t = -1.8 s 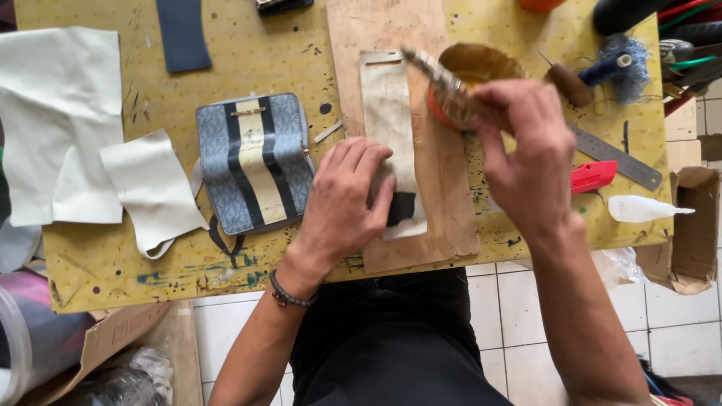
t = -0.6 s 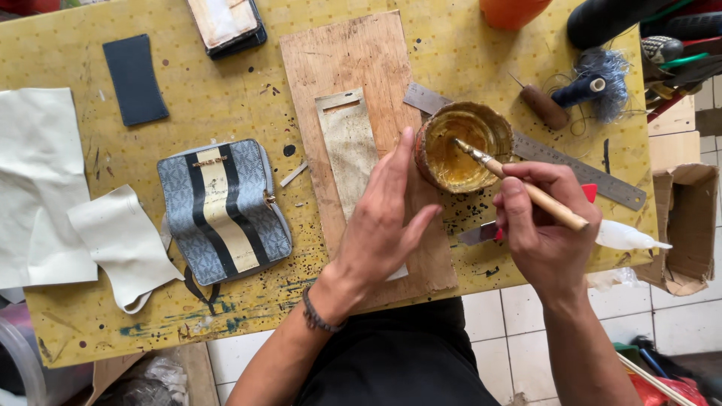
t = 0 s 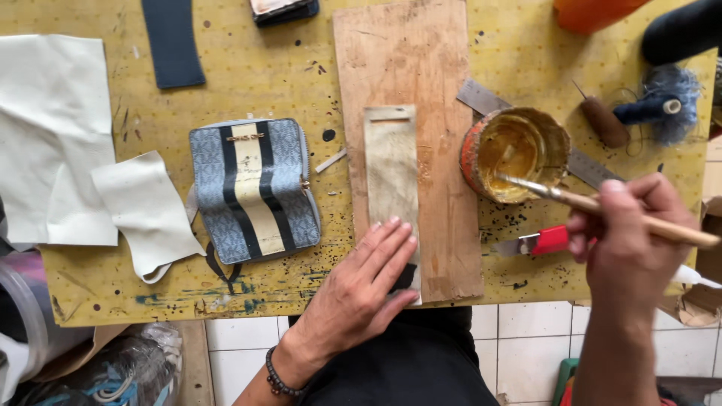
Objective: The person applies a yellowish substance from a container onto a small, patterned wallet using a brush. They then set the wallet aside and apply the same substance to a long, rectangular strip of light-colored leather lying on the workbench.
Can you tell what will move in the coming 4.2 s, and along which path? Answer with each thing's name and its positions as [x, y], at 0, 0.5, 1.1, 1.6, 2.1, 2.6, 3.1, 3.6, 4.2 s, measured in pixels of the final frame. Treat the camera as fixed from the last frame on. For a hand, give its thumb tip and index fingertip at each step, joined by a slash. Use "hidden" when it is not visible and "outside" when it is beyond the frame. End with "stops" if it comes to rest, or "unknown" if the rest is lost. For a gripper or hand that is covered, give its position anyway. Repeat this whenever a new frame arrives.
wooden-handled glue brush: [604, 209] [599, 199] [475, 198] [462, 189] [451, 267] [452, 269] [472, 187] [607, 202] [501, 206]
long cream leather strip with slot and black patch: [393, 203] [379, 221] [389, 219] [393, 221] [394, 220] [393, 222] [397, 220] [397, 227] [395, 229]
left hand: [421, 291]/[417, 239] [344, 200]/[347, 177] [377, 130]/[372, 131] [377, 127]/[371, 134] [377, 125]/[372, 134] [371, 129]/[366, 136] [377, 125]/[377, 135] [368, 130]/[367, 137] [360, 132]/[364, 139]
right hand: [608, 179]/[605, 211] [663, 181]/[627, 195] [450, 200]/[452, 198] [432, 189]/[438, 195] [420, 273]/[433, 286] [418, 273]/[434, 291] [448, 176]/[457, 184] [580, 180]/[586, 187] [476, 207]/[473, 200]

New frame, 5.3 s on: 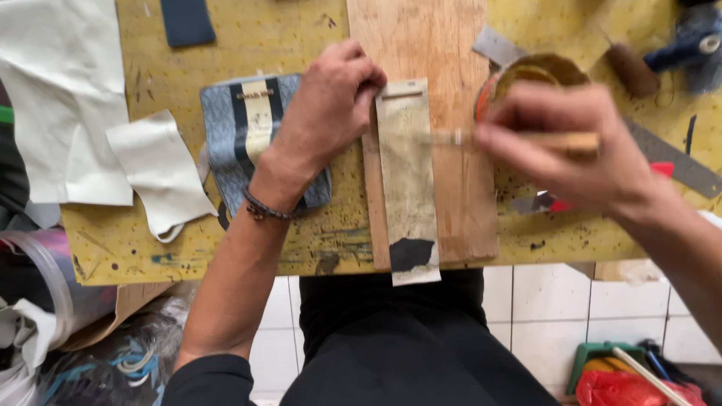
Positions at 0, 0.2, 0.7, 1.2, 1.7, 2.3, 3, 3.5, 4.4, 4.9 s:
wooden-handled glue brush: [510, 141] [501, 214] [503, 194] [634, 141] [518, 216] [507, 248] [499, 267] [649, 144] [457, 138] [451, 121]
left hand: [378, 83]/[381, 91] [378, 82]/[382, 89] [376, 82]/[383, 91] [371, 84]/[381, 87] [370, 91]/[381, 98] [370, 91]/[381, 98] [373, 86]/[381, 95] [364, 91]/[379, 87] [374, 112]/[369, 92] [395, 117]/[375, 94]
right hand: [475, 138]/[491, 156] [476, 219]/[492, 235] [477, 194]/[481, 205] [612, 119]/[615, 128] [490, 216]/[493, 224] [485, 249]/[488, 260] [474, 266]/[483, 277] [616, 120]/[613, 127] [449, 113]/[451, 125] [449, 94]/[446, 115]

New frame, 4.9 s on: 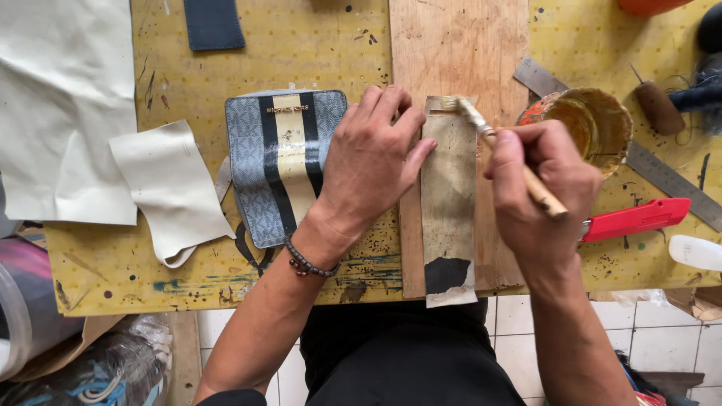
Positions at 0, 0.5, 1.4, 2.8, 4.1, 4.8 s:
wooden-handled glue brush: [508, 156] [600, 104] [467, 73] outside [636, 370] [621, 374]
long cream leather strip with slot and black patch: [449, 201] [448, 196] [442, 191] stops
left hand: [435, 144]/[418, 120] [432, 139]/[434, 108] [416, 131]/[413, 107] [414, 140]/[428, 141] [443, 146]/[464, 119] [604, 370]/[613, 359]
right hand: [508, 129]/[502, 149] [678, 74]/[636, 96] [455, 76]/[455, 64] outside/[707, 348] [619, 342]/[634, 366] [594, 356]/[615, 376]

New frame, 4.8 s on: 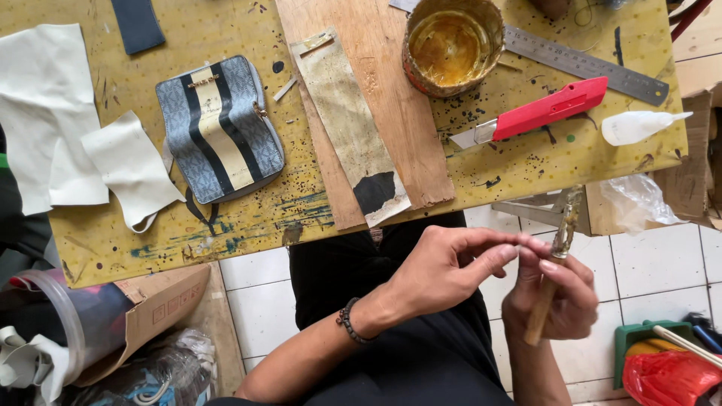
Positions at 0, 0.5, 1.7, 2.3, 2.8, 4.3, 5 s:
wooden-handled glue brush: [555, 265] [584, 253] [366, 66] [318, 67] [346, 88] [343, 74] [339, 73]
left hand: [512, 252]/[527, 244] [488, 274]/[478, 252] [269, 74]/[272, 75] [271, 46]/[279, 53] [279, 49]/[283, 54] [276, 50]/[289, 53] [284, 48]/[289, 47]
right hand: [526, 254]/[550, 269] [551, 304]/[577, 265] [348, 47]/[345, 44] [303, 56]/[304, 53] [327, 78]/[322, 79] [332, 59]/[333, 61] [315, 68]/[313, 73]

